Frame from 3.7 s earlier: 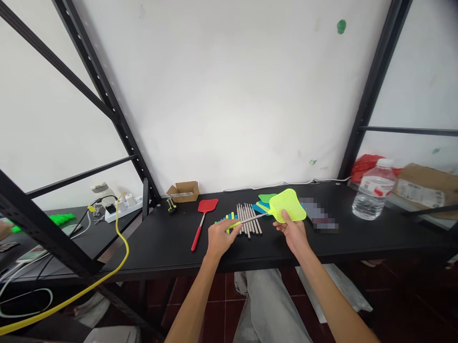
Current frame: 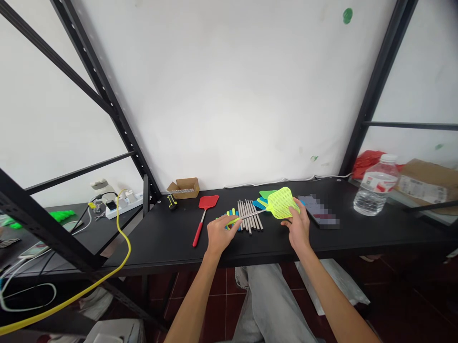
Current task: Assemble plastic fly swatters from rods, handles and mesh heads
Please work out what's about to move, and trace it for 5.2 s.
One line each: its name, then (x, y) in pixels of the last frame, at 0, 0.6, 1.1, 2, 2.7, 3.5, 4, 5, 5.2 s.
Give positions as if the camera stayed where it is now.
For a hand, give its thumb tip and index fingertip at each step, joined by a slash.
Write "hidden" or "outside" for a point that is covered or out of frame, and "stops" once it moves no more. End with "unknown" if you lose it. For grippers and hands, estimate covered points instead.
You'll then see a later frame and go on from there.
yellow mesh swatter head: (282, 203) (281, 203) (280, 204) (279, 204) (279, 204) (278, 204) (274, 206) (220, 198) (220, 198)
metal rod with yellow handle: (240, 219) (240, 218) (239, 219) (238, 218) (238, 219) (241, 219) (249, 222) (226, 216) (227, 215)
left hand: (240, 221)/(240, 219) (240, 221)/(239, 218) (239, 220)/(238, 219) (239, 220)/(238, 219) (239, 220)/(238, 219) (239, 220)/(238, 219) (234, 230)/(238, 223) (208, 227)/(208, 222) (207, 229)/(211, 219)
right hand: (291, 208)/(293, 199) (289, 207)/(291, 199) (290, 207)/(291, 199) (289, 208)/(290, 199) (290, 208)/(290, 200) (286, 210)/(289, 199) (280, 211)/(285, 199) (281, 209)/(281, 200) (281, 209)/(280, 200)

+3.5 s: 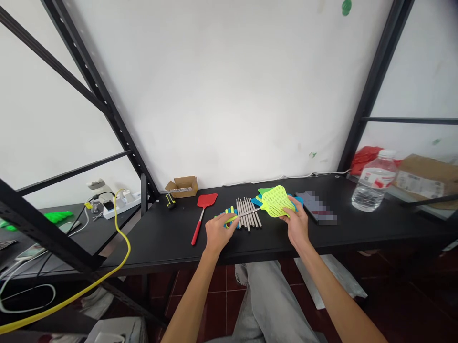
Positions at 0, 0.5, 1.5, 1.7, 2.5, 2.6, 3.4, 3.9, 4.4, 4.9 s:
yellow mesh swatter head: (277, 201) (272, 203) (218, 197) stops
metal rod with yellow handle: (238, 217) (237, 223) (211, 217) (212, 215) (205, 224) stops
green plastic handle: hidden (218, 222) (218, 222) (218, 222) (218, 222) (218, 222) (224, 211) (263, 216) (266, 218) (266, 220)
metal rod: hidden hidden hidden hidden (256, 212) (256, 212) (258, 203) (269, 194) (285, 196) (287, 197)
left hand: (238, 218)/(236, 217) (232, 228)/(237, 221) (206, 225)/(207, 221) (206, 227)/(209, 218) (216, 227)/(215, 221) (216, 227)/(216, 220) (220, 218)/(220, 208) (258, 222)/(262, 217) (260, 227)/(263, 220) (261, 228)/(263, 222)
right hand: (285, 207)/(288, 196) (278, 208)/(284, 196) (279, 207)/(279, 197) (280, 206)/(279, 198) (264, 215)/(263, 216) (261, 217)/(262, 220) (265, 212)/(265, 220) (271, 207)/(269, 212) (277, 205)/(275, 207) (276, 205)/(277, 208)

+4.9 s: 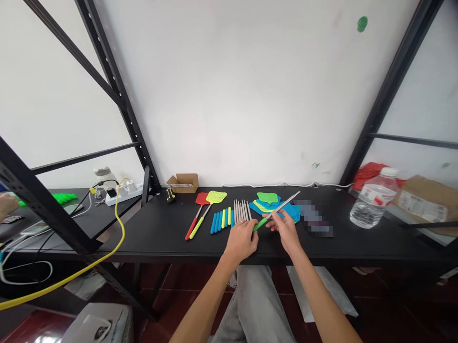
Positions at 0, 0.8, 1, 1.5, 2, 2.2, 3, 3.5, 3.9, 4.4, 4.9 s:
metal rod: (284, 204) (278, 203) (275, 205) (269, 210) (271, 214) (271, 214) (271, 216) (271, 216) (266, 210) stops
right hand: (273, 211)/(273, 214) (267, 214)/(266, 215) (264, 217)/(261, 219) (262, 219)/(256, 219) (275, 212)/(270, 210) (273, 212)/(269, 213) (273, 212)/(269, 214) (271, 213)/(269, 215) (268, 214)/(267, 211) (269, 203)/(272, 194) (267, 205)/(271, 204)

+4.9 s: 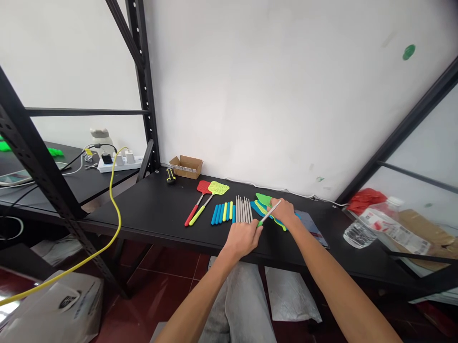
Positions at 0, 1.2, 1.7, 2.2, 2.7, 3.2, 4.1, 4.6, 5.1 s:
green plastic handle: (260, 224) (261, 236) stops
metal rod: (270, 212) (281, 227) (283, 229) (283, 229) (283, 228) (282, 229) (280, 227) stops
green mesh swatter head: (265, 199) (306, 212) (303, 212) (304, 212) stops
left hand: (262, 227)/(255, 229) (268, 237)/(261, 237) stops
right hand: (269, 207)/(272, 206) (305, 218)/(299, 221) (307, 217)/(296, 221) (306, 216)/(296, 221) (305, 217)/(295, 221) (304, 217)/(292, 216) (298, 217)/(289, 217) (295, 217)/(287, 219) (295, 217)/(285, 219)

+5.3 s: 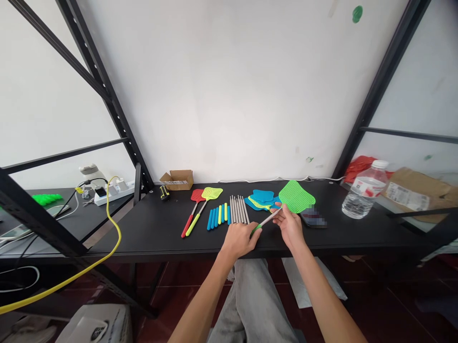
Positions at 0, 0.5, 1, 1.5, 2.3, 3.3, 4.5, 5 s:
green mesh swatter head: (296, 197) (296, 197) (295, 197) (294, 196) (293, 197) (296, 201) (292, 200) (287, 196)
right hand: (284, 204)/(276, 204) (287, 204)/(282, 206) (283, 204)/(278, 207) (282, 205)/(277, 207) (281, 205)/(276, 207) (282, 205)/(280, 207) (277, 207)/(273, 208) (269, 210)/(263, 213)

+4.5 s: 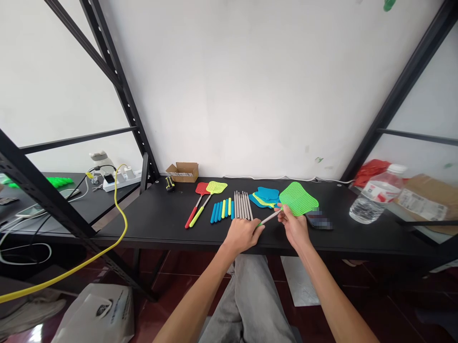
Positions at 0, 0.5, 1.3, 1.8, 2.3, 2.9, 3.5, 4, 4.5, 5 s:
green plastic handle: (260, 225) (257, 224) (181, 209) (182, 212) (181, 216) (179, 221) stops
metal rod: (271, 216) (267, 215) (187, 197) (188, 202) stops
green mesh swatter head: (298, 199) (293, 195) (198, 179) (197, 189) stops
left hand: (263, 226)/(257, 229) (262, 224)/(261, 223) (185, 206)/(185, 205) (185, 211)/(186, 210) (197, 208)/(199, 205) (215, 212)/(215, 204) (213, 213)/(214, 204) (213, 213)/(218, 201) (214, 217)/(220, 207) (212, 214)/(213, 204)
right hand: (283, 205)/(278, 206) (274, 208)/(267, 211) (275, 207)/(266, 211) (275, 207)/(266, 211) (276, 208)/(267, 211) (276, 207)/(268, 212) (277, 208)/(269, 211) (274, 209)/(267, 212) (262, 201)/(269, 192) (258, 203)/(258, 200)

